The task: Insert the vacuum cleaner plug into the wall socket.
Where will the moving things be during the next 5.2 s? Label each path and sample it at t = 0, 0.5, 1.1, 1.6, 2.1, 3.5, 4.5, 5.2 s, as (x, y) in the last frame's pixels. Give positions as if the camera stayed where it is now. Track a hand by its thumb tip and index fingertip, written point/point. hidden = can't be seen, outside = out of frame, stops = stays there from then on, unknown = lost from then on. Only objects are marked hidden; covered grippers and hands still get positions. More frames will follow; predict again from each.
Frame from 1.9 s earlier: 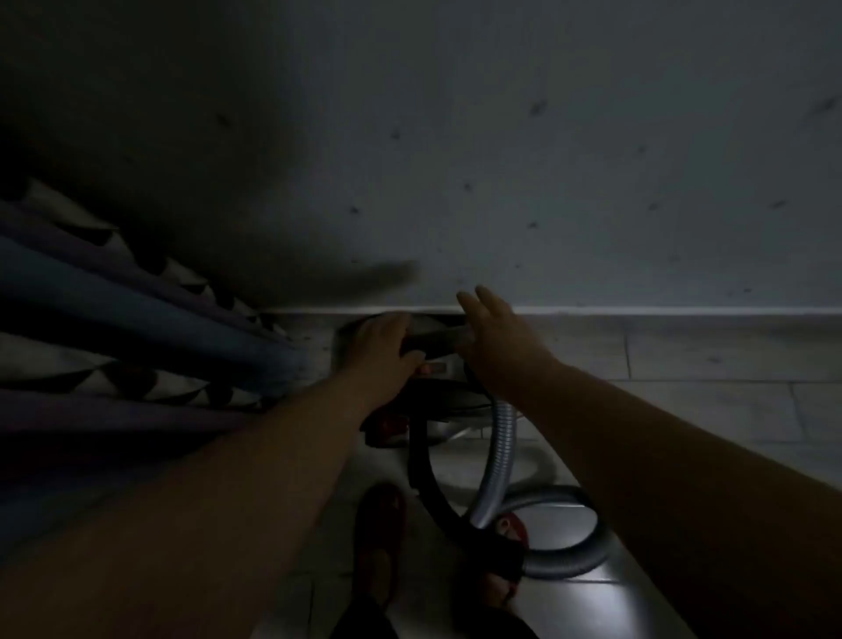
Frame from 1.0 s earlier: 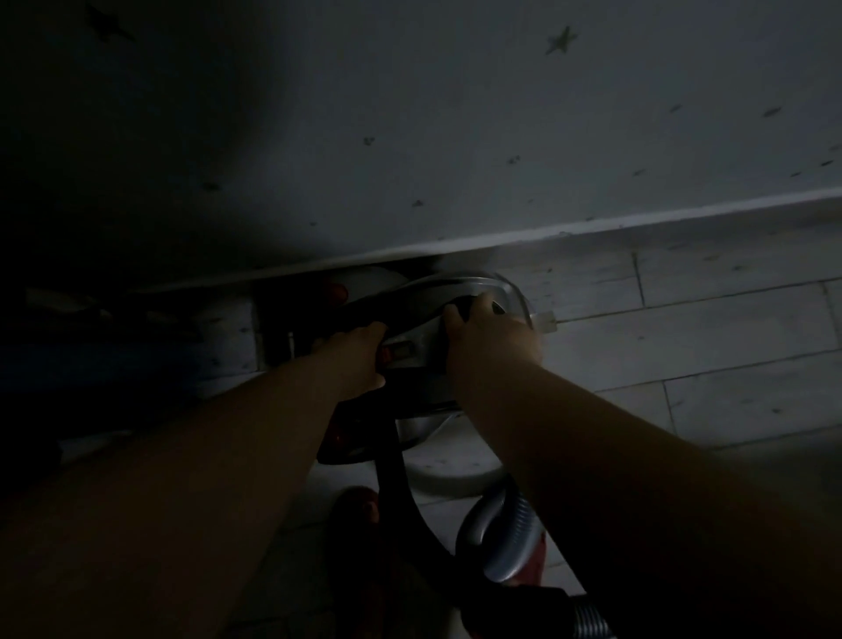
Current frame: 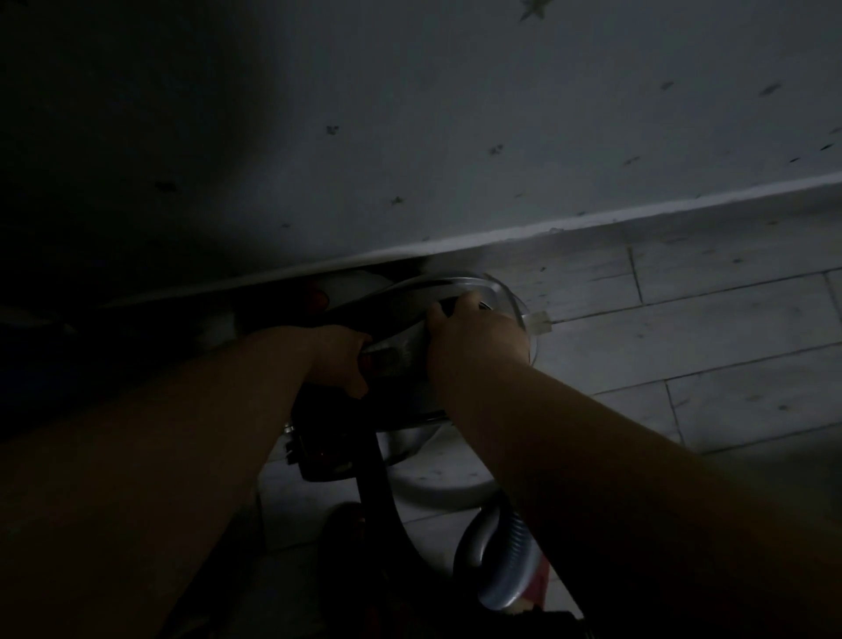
gray canister vacuum cleaner with hose: (389, 366) (388, 368) (378, 367) (386, 369) (391, 372) hidden hidden outside
left hand: (359, 397)/(366, 371) (372, 389)/(358, 338) (356, 428)/(333, 422) (377, 381)/(369, 364) (423, 380)/(403, 355) unknown

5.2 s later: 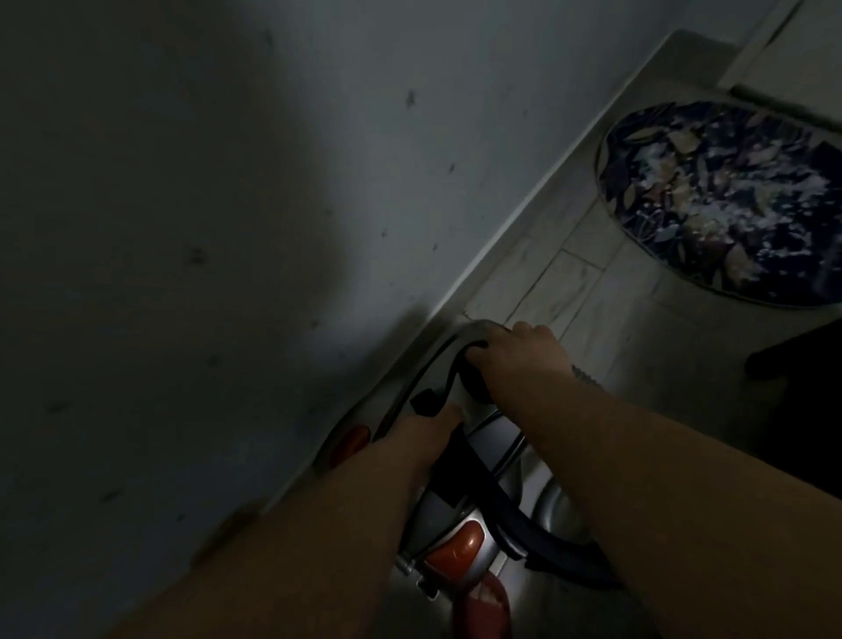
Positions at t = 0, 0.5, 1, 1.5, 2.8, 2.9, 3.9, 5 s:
gray canister vacuum cleaner with hose: (445, 448) (441, 417) (435, 422) (427, 440) (424, 442) (420, 447) (407, 464) (407, 464)
black power plug with cord: hidden hidden hidden hidden hidden hidden (421, 551) (400, 534)
left hand: (457, 408)/(440, 421) (439, 388)/(426, 404) (431, 400)/(420, 416) (449, 420)/(430, 436) (427, 479)/(413, 426) (426, 478)/(412, 426) (381, 556)/(378, 512) (395, 542)/(398, 506)
right hand: (486, 377)/(475, 352) (460, 364)/(455, 352) (451, 363)/(447, 350) (456, 474)/(464, 424) (449, 470)/(463, 446) (446, 482)/(464, 449) (407, 568)/(411, 545) (398, 539)/(389, 538)

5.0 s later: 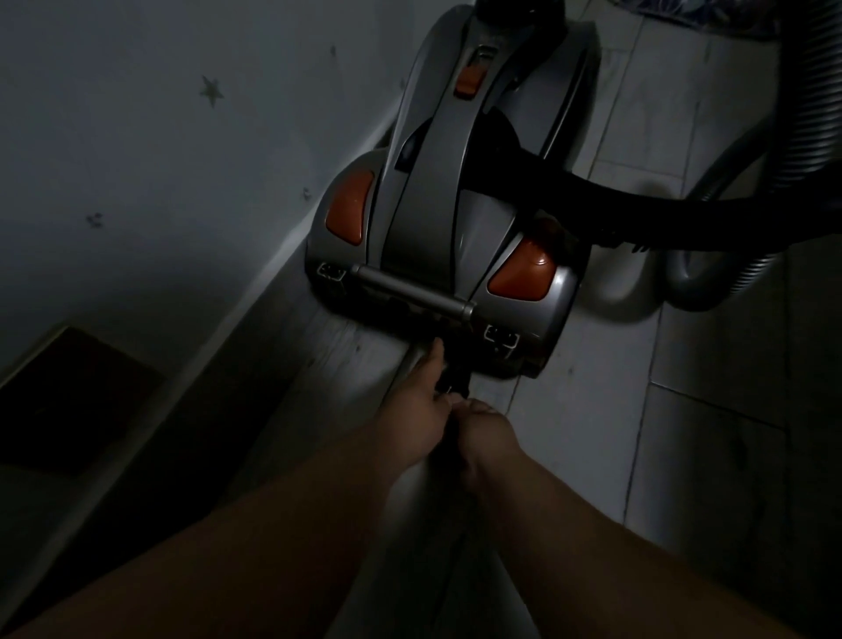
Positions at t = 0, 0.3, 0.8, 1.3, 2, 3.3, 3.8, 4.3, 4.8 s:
black power plug with cord: (455, 393) (464, 394) (463, 392) (370, 428) (336, 383) (353, 395) (440, 386) (391, 453) (389, 451)
left hand: (452, 389)/(440, 335) (462, 373)/(468, 382) (468, 363)/(480, 358) (377, 413)/(398, 411) (423, 370)/(426, 369) (340, 405)/(364, 415) (436, 363)/(431, 378) (444, 437)/(449, 439) (397, 446)/(410, 471)
right hand: (452, 403)/(437, 407) (459, 399)/(441, 418) (500, 424)/(467, 366) (485, 417)/(445, 354) (455, 382)/(446, 370) (440, 370)/(427, 353) (441, 379)/(428, 358) (450, 381)/(432, 363) (461, 387)/(437, 361)

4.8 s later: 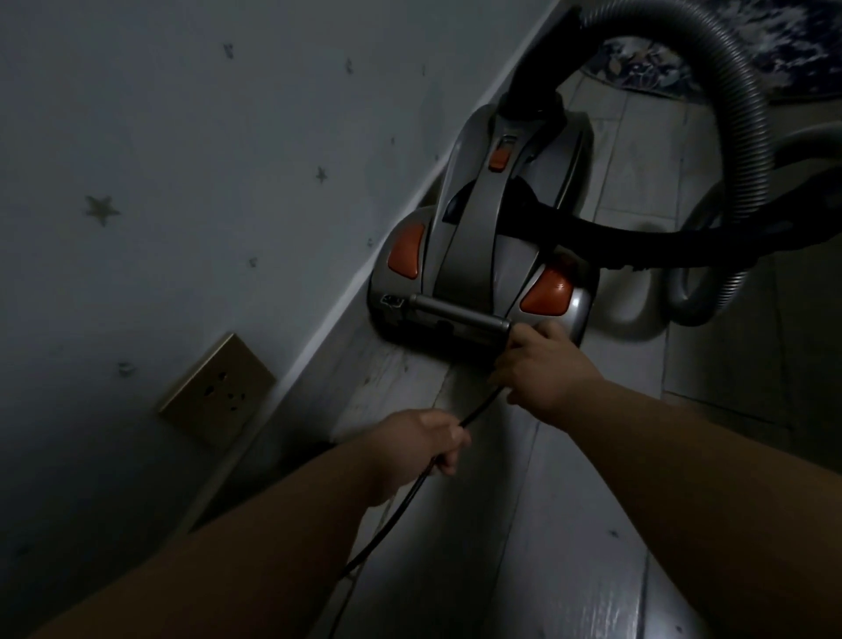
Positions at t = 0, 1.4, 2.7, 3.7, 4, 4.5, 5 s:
black power plug with cord: (454, 432) (469, 434) (460, 448) (494, 397) (427, 471) (462, 410) (477, 421)
left hand: (459, 430)/(471, 448) (472, 433)/(485, 446) (468, 441)/(482, 449) (487, 400)/(490, 410) (426, 477)/(432, 493) (452, 421)/(451, 422) (467, 419)/(480, 431)

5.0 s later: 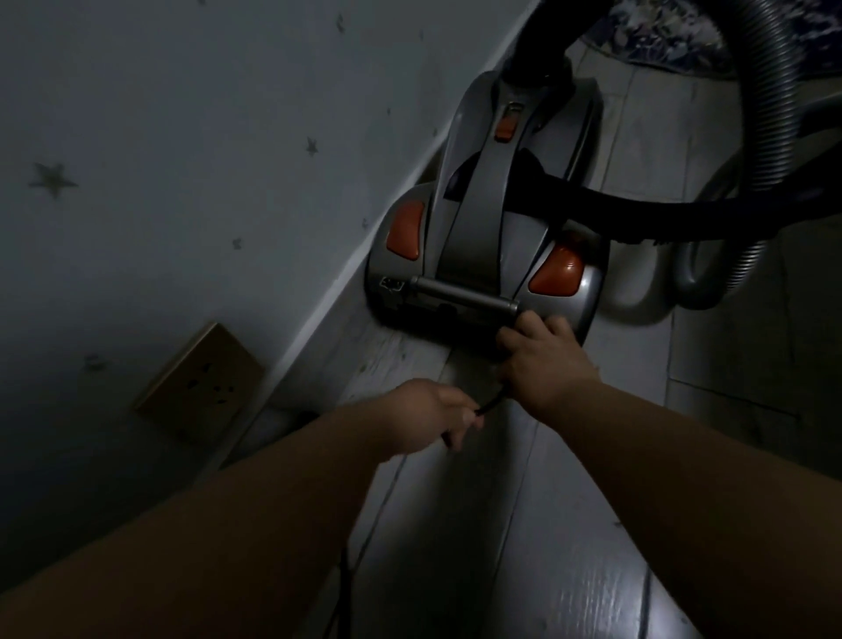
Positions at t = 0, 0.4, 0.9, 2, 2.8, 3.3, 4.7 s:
black power plug with cord: (479, 412) (416, 427) (498, 388) (430, 486) (295, 518) (314, 489) (288, 379)
left hand: (468, 411)/(481, 423) (415, 462)/(427, 463) (489, 384)/(495, 390) (408, 499)/(422, 480) (296, 540)/(289, 522) (300, 531)/(299, 507) (243, 384)/(267, 378)
right hand: (497, 378)/(489, 363) (494, 385)/(485, 367) (506, 379)/(494, 364) (486, 417)/(462, 400) (374, 477)/(356, 468) (346, 487)/(332, 475) (236, 392)/(248, 385)

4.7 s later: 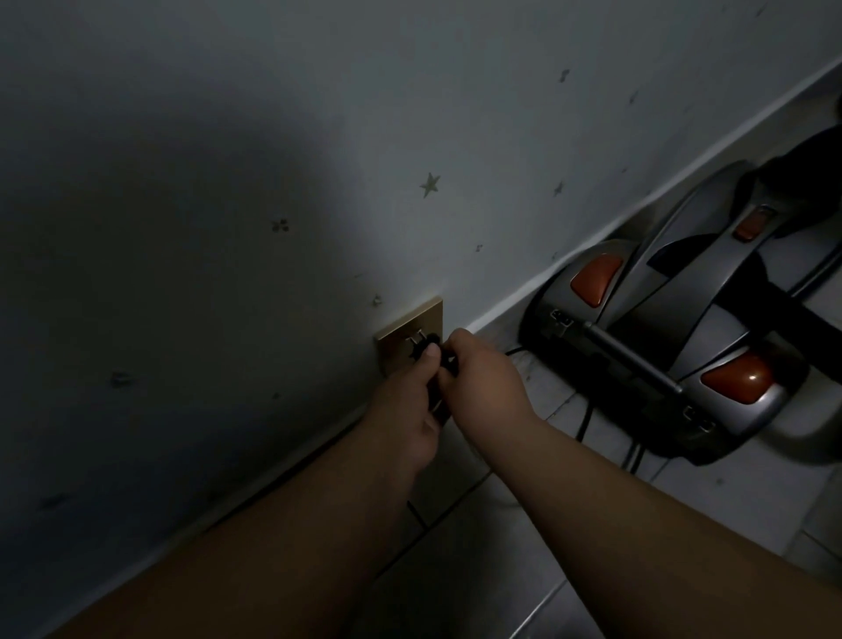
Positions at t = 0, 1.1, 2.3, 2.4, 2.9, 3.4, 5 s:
gray canister vacuum cleaner with hose: (691, 303) (691, 303) (691, 303) (691, 303) (691, 303) (691, 303) (735, 267)
black power plug with cord: (432, 353) (427, 338) (497, 475) stops
left hand: (439, 352)/(454, 355) (419, 333)/(436, 346) (476, 269)/(471, 298) (544, 230)/(551, 265) outside outside/(796, 193) (830, 219)/(762, 198)
right hand: (435, 357)/(442, 355) (420, 337)/(429, 341) (526, 285)/(521, 257) (629, 236)/(611, 209) outside outside outside

